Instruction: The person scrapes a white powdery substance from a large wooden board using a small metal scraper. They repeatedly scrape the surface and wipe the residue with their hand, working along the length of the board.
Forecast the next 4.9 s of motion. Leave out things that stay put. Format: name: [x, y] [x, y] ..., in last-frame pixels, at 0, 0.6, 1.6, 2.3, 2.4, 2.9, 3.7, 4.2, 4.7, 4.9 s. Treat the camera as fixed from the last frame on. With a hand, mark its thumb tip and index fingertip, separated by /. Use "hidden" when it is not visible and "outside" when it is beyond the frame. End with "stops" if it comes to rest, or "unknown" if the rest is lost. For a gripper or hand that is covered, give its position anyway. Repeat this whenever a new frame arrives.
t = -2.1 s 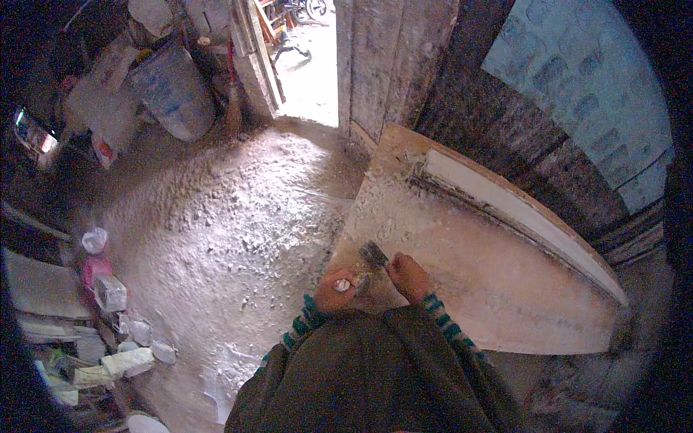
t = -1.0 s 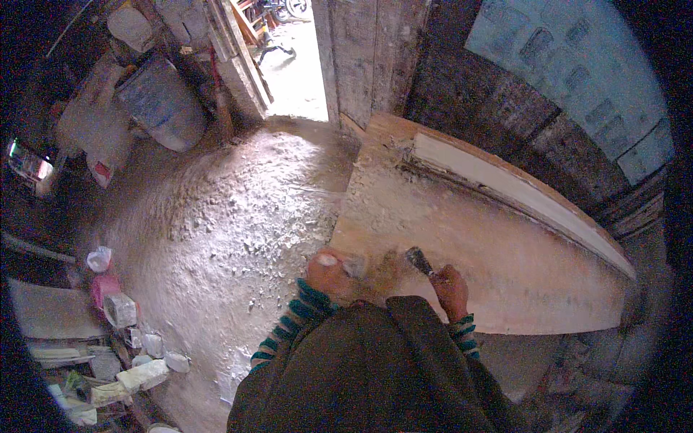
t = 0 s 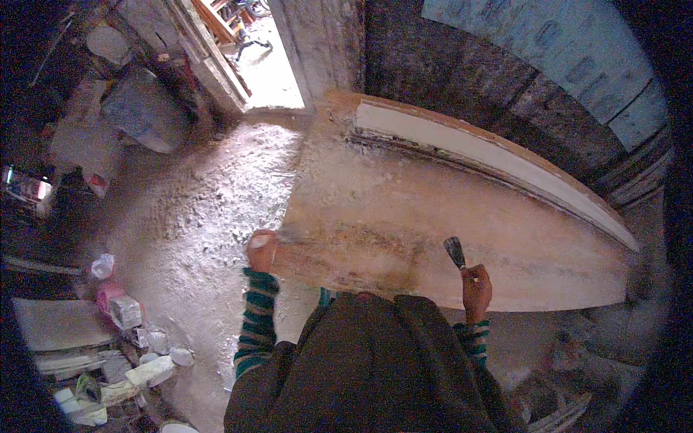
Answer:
dark metal scraper: [458, 259] [456, 253] [441, 253] [419, 283] [416, 298] [426, 317] [370, 295] [358, 291] [366, 297] [359, 294]
white-handled paintbrush: [276, 238] [378, 260] [280, 276] [244, 284] [237, 294] [278, 300] [269, 316] stops
left hand: [279, 238]/[278, 234] [374, 261]/[373, 255] [279, 276]/[277, 272] [255, 289]/[254, 286] [240, 299]/[237, 296] [279, 305]/[277, 301] [269, 317]/[267, 314] [266, 321]/[264, 318] [271, 320]/[269, 316] [273, 319]/[271, 315]
right hand: [465, 272]/[471, 275] [465, 263]/[472, 265] [450, 266]/[458, 266] [427, 296]/[434, 287] [430, 309]/[435, 300] [423, 316]/[426, 317] [370, 295]/[377, 296] [364, 297]/[370, 296] [369, 302]/[376, 303] [362, 298]/[369, 295]

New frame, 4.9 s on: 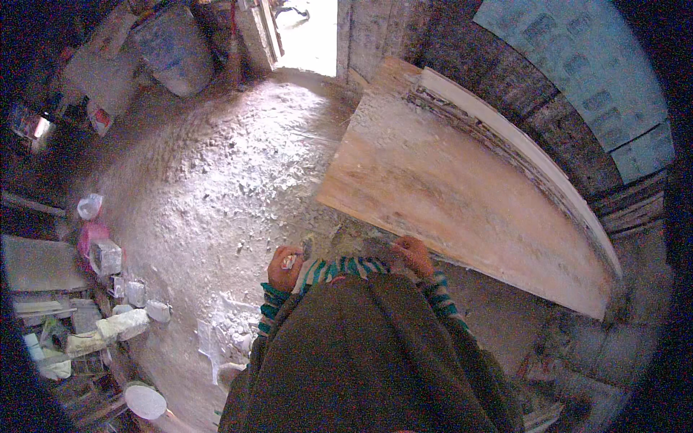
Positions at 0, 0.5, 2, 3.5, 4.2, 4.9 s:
dark metal scraper: [389, 244] [441, 242] [456, 187] [507, 248] [493, 256] [468, 239]
white-handled paintbrush: [299, 254] [390, 232] [402, 194] [430, 221] [430, 220] [445, 237]
left hand: [301, 257]/[300, 252] [384, 230]/[383, 225] [398, 192]/[398, 187] [428, 221]/[427, 219] [428, 221]/[428, 217] [445, 241]/[445, 235]
right hand: [392, 247]/[397, 247] [440, 249]/[442, 249] [471, 197]/[473, 195] [512, 252]/[514, 253] [497, 260]/[499, 262] [477, 249]/[479, 250]

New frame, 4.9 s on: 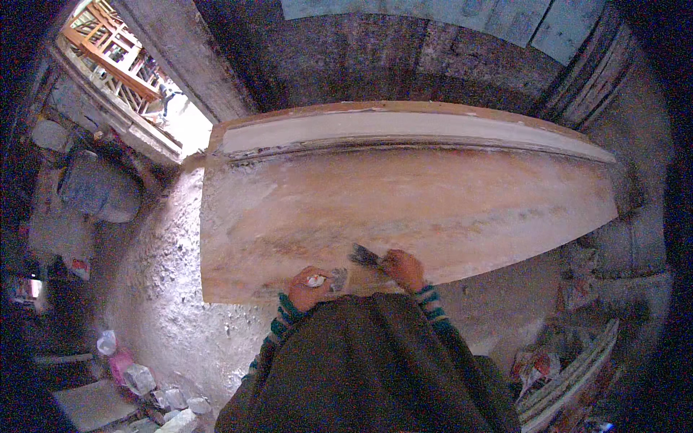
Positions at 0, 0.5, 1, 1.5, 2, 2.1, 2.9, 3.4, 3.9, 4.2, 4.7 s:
dark metal scraper: [371, 260] [449, 252] [416, 238] [409, 238] [413, 227] [414, 229] [396, 227] [356, 236] [309, 212] [307, 204] [314, 208]
white-handled paintbrush: [329, 280] [369, 240] [274, 248] [222, 271] [377, 213] [362, 204] [347, 193] [207, 236] [210, 258] [212, 257] [214, 253]
left hand: [330, 285]/[328, 278] [360, 245]/[357, 240] [277, 253]/[275, 248] [225, 271]/[221, 268] [367, 213]/[367, 209] [358, 200]/[355, 202] [342, 190]/[339, 191] [211, 239]/[210, 237] [216, 263]/[212, 261] [215, 261]/[212, 259] [216, 257]/[213, 255]
right hand: [385, 266]/[393, 263] [453, 267]/[458, 266] [425, 253]/[431, 251] [420, 251]/[425, 249] [422, 244]/[429, 241] [424, 247]/[431, 244] [407, 241]/[413, 238] [367, 245]/[370, 237] [316, 218]/[319, 215] [314, 210]/[320, 209] [319, 213]/[326, 212]

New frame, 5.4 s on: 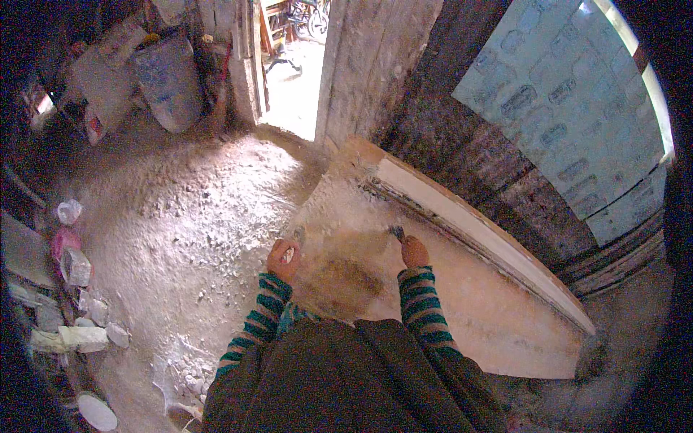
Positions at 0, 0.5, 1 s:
right hand: [401, 241]/[404, 245] [397, 255]/[400, 258] [390, 241]/[393, 242]

